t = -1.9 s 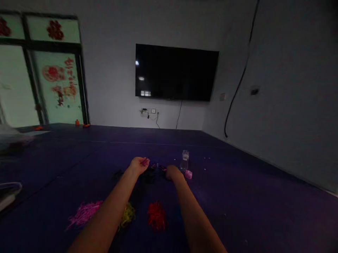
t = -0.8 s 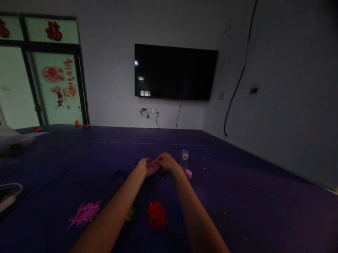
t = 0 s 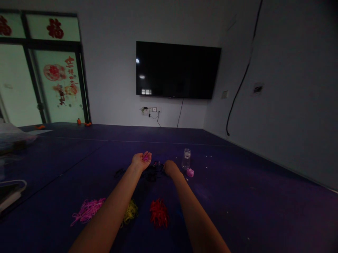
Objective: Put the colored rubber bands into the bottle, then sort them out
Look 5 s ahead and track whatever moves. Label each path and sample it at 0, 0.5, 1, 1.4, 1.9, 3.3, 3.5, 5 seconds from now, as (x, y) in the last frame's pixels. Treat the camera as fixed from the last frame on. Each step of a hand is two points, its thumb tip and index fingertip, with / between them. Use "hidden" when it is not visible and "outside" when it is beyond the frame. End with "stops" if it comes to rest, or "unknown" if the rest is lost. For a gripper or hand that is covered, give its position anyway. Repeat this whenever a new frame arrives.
right hand: (166, 169)/(164, 169) (165, 171)/(163, 171) (165, 169)/(163, 169) (165, 171)/(163, 170) (153, 158)/(149, 158) unknown

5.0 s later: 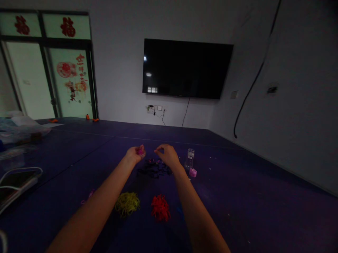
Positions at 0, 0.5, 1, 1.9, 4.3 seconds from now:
right hand: (155, 151)/(156, 151) (160, 148)/(160, 151) (163, 148)/(163, 152) (171, 158)/(167, 158) (157, 166)/(153, 165)

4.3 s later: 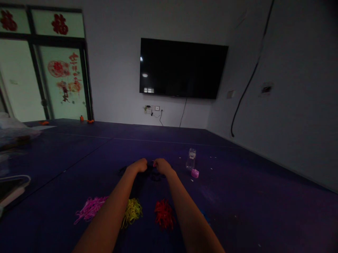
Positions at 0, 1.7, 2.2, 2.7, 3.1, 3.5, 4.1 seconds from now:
bunch of pink rubber bands: hidden (153, 159) hidden hidden hidden hidden (143, 156)
left hand: (151, 168)/(150, 165) (152, 151)/(154, 153) unknown
right hand: (158, 168)/(153, 168) (162, 159)/(161, 160) (157, 154)/(153, 153) (157, 165)/(157, 165) (158, 165)/(158, 165) (160, 165)/(159, 164) (161, 166)/(160, 166)

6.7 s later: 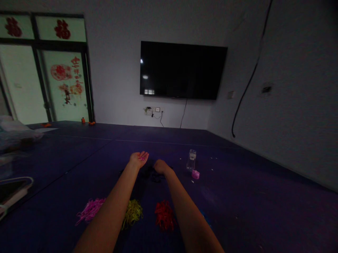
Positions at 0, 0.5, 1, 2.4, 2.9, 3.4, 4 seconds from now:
left hand: (138, 150)/(142, 150) (140, 151)/(143, 153) (140, 150)/(144, 152) (137, 155)/(143, 152) stops
right hand: (155, 168)/(154, 168) (154, 161)/(150, 162) (159, 159)/(155, 159) (154, 168)/(155, 168) (154, 168)/(155, 169) (156, 168)/(155, 170) (157, 169)/(158, 167)

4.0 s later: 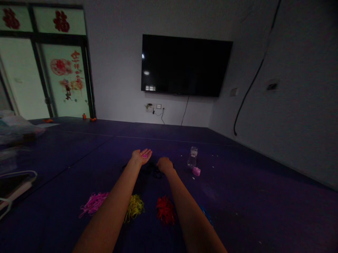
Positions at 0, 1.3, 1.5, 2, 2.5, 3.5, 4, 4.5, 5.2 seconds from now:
bunch of pink rubber bands: (145, 155) hidden hidden (99, 186) hidden hidden hidden hidden hidden
right hand: (158, 165)/(159, 163) (150, 157)/(150, 157) (140, 173)/(138, 174) (135, 196)/(134, 195) (137, 199)/(134, 197) (155, 168)/(152, 170) (182, 155)/(180, 156) (175, 168)/(173, 166) (166, 179)/(164, 175)

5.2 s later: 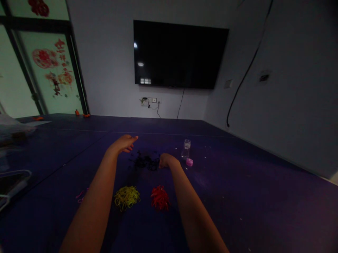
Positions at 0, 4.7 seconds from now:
right hand: (161, 171)/(160, 167) (147, 156)/(146, 157)

